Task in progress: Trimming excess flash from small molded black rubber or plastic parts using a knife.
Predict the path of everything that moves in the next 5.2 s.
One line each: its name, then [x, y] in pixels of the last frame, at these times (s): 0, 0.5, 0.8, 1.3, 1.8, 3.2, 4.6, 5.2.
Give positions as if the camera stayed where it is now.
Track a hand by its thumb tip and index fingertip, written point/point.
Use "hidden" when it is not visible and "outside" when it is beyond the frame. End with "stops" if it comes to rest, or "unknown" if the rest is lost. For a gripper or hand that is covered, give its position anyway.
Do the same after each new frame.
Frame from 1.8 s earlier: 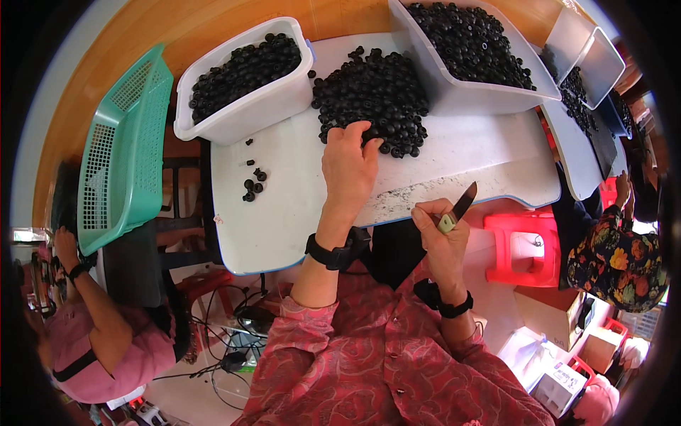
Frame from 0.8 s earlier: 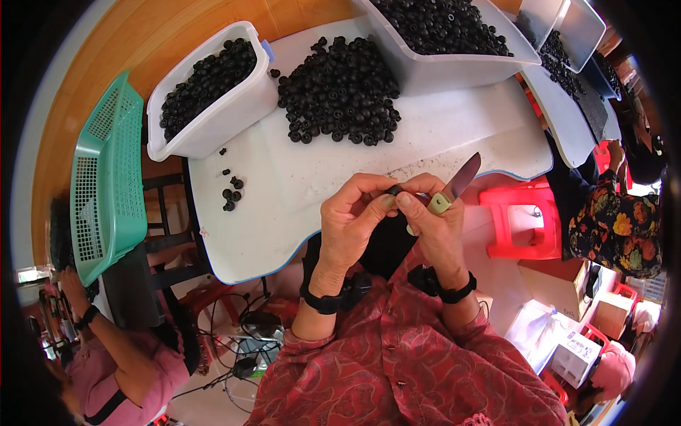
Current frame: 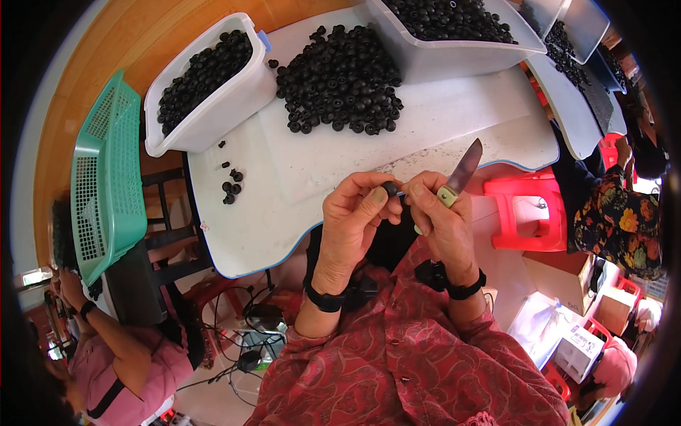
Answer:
knife with pale green handle: [450, 192] [402, 206] [398, 210] [399, 211] [398, 213] [415, 197] [437, 210] [396, 215]
small black molded part: [390, 190] [383, 191] [381, 195] [381, 198] [380, 199] [397, 223] [381, 197] [384, 202]
left hand: [382, 192]/[389, 178] [371, 195]/[378, 181] [371, 204]/[375, 185] [371, 205]/[374, 190] [369, 206]/[374, 192] [385, 221]/[389, 216] [368, 194]/[374, 192] [369, 205]/[372, 196]
right hand: [419, 185]/[409, 190] [402, 205]/[388, 181] [399, 208]/[385, 183] [400, 208]/[386, 183] [399, 208]/[384, 183] [414, 196]/[405, 173] [399, 208]/[403, 205] [394, 209]/[378, 183]

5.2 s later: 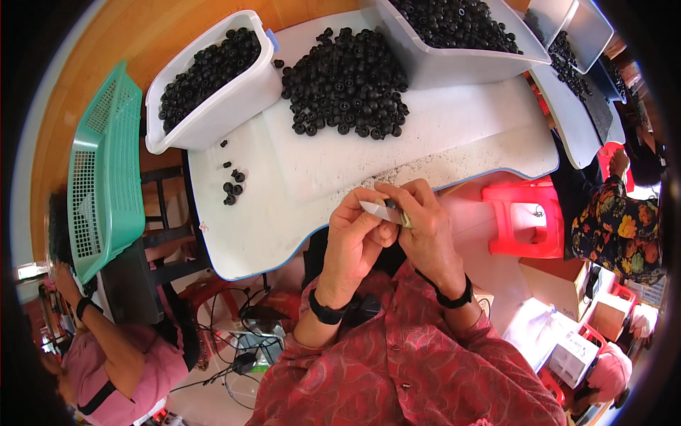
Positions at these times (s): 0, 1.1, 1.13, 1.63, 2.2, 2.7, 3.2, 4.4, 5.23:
knife with pale green handle: [401, 218] [443, 209] [444, 209] [441, 212] [413, 221] [412, 222] [412, 222] [410, 222] [445, 211]
left hand: [375, 207]/[378, 198] [378, 196]/[387, 191] [378, 197]/[387, 192] [382, 204]/[389, 195] [383, 209]/[389, 198] [386, 213]/[390, 205] [387, 214]/[389, 204] [384, 214]/[388, 203] [383, 205]/[389, 200]
right hand: [399, 212]/[384, 185] [400, 206]/[402, 194] [400, 206]/[403, 195] [402, 208]/[411, 205] [412, 218]/[398, 193] [414, 220]/[397, 192] [413, 220]/[395, 192] [412, 218]/[396, 191] [412, 208]/[404, 194]

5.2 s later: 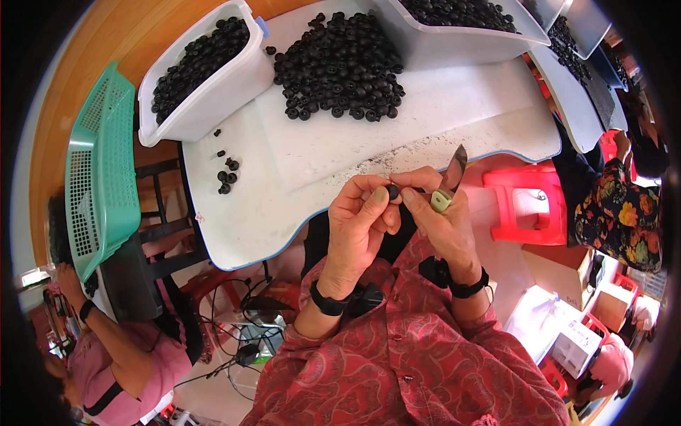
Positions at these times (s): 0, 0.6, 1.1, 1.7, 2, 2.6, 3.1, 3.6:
knife with pale green handle: [444, 195] [441, 209] [441, 215] [450, 203] [454, 193] [450, 197] [449, 194] [433, 185]
small black molded part: [392, 192] [387, 190] [388, 190] [396, 197] [403, 204] [397, 201] [399, 204] [385, 196]
left hand: [378, 190]/[384, 184] [376, 191]/[382, 185] [379, 191]/[383, 185] [387, 201]/[386, 191] [393, 207]/[392, 194] [387, 203]/[385, 194] [392, 207]/[391, 200] [372, 194]/[374, 192]
right hand: [409, 193]/[401, 179] [394, 205]/[402, 198] [395, 203]/[398, 190] [404, 201]/[405, 192] [416, 194]/[411, 197] [409, 195]/[402, 196] [407, 199]/[415, 206] [391, 183]/[387, 189]

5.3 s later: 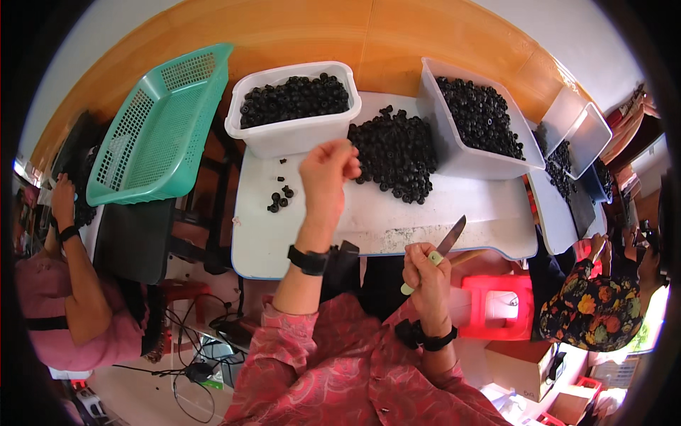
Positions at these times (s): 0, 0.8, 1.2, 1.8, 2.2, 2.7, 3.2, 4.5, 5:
knife with pale green handle: [438, 253] [442, 257] [443, 252] [444, 251] [445, 251] [412, 261] [411, 259] [441, 256] [446, 258]
small black molded part: hidden hidden [406, 216] [406, 240] [409, 246] [404, 240] [405, 242] [404, 252] [405, 254]
left hand: [341, 142]/[343, 143] [406, 209]/[401, 199] [400, 212]/[404, 206] [398, 232]/[409, 231] [401, 239]/[410, 237] [392, 237]/[404, 231] [393, 241]/[403, 235] [396, 247]/[399, 247] [396, 248]/[400, 247]
right hand: [416, 248]/[409, 252] [421, 249]/[415, 253] [425, 240]/[418, 237] [417, 241]/[414, 241] [421, 245]/[415, 246] [411, 256]/[408, 237] [412, 257]/[408, 231] [416, 248]/[409, 251] [417, 253]/[412, 255]

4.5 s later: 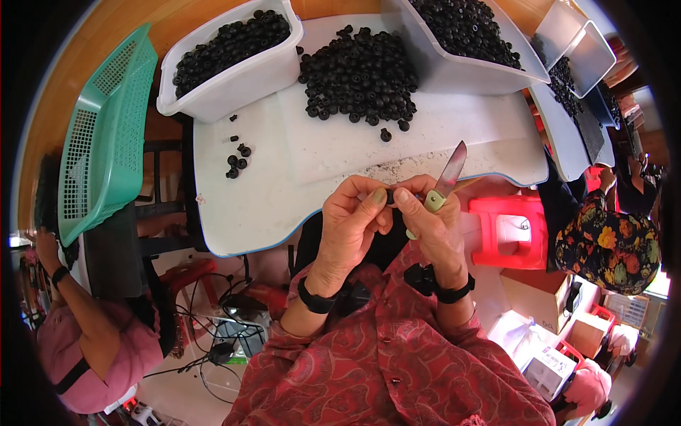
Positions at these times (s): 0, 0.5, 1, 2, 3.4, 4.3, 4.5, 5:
knife with pale green handle: [437, 196] [444, 198] [400, 212] [406, 209] [443, 198] [406, 209] [403, 209] [401, 195]
right hand: [404, 189]/[397, 193] [407, 196]/[401, 199] [403, 210]/[390, 181] [407, 208]/[394, 179] [406, 195]/[403, 197] [402, 204]/[396, 180] stops

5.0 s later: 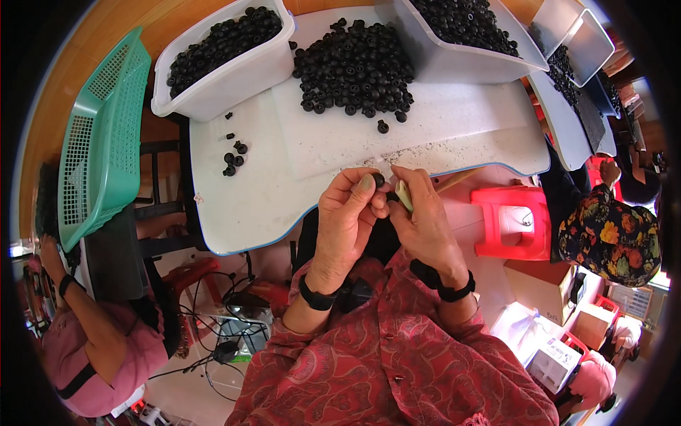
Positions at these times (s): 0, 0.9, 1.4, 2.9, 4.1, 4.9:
knife with pale green handle: [400, 187] [399, 176] [414, 165] [386, 193] [416, 190] [425, 187]
small black molded part: [378, 180] [373, 177] [373, 178] [371, 178] [389, 189] [391, 189]
right hand: [398, 200]/[397, 169] [393, 200]/[399, 181] [410, 182]/[410, 161] [395, 199]/[391, 176] [398, 194]/[395, 181] [402, 191]/[399, 189]

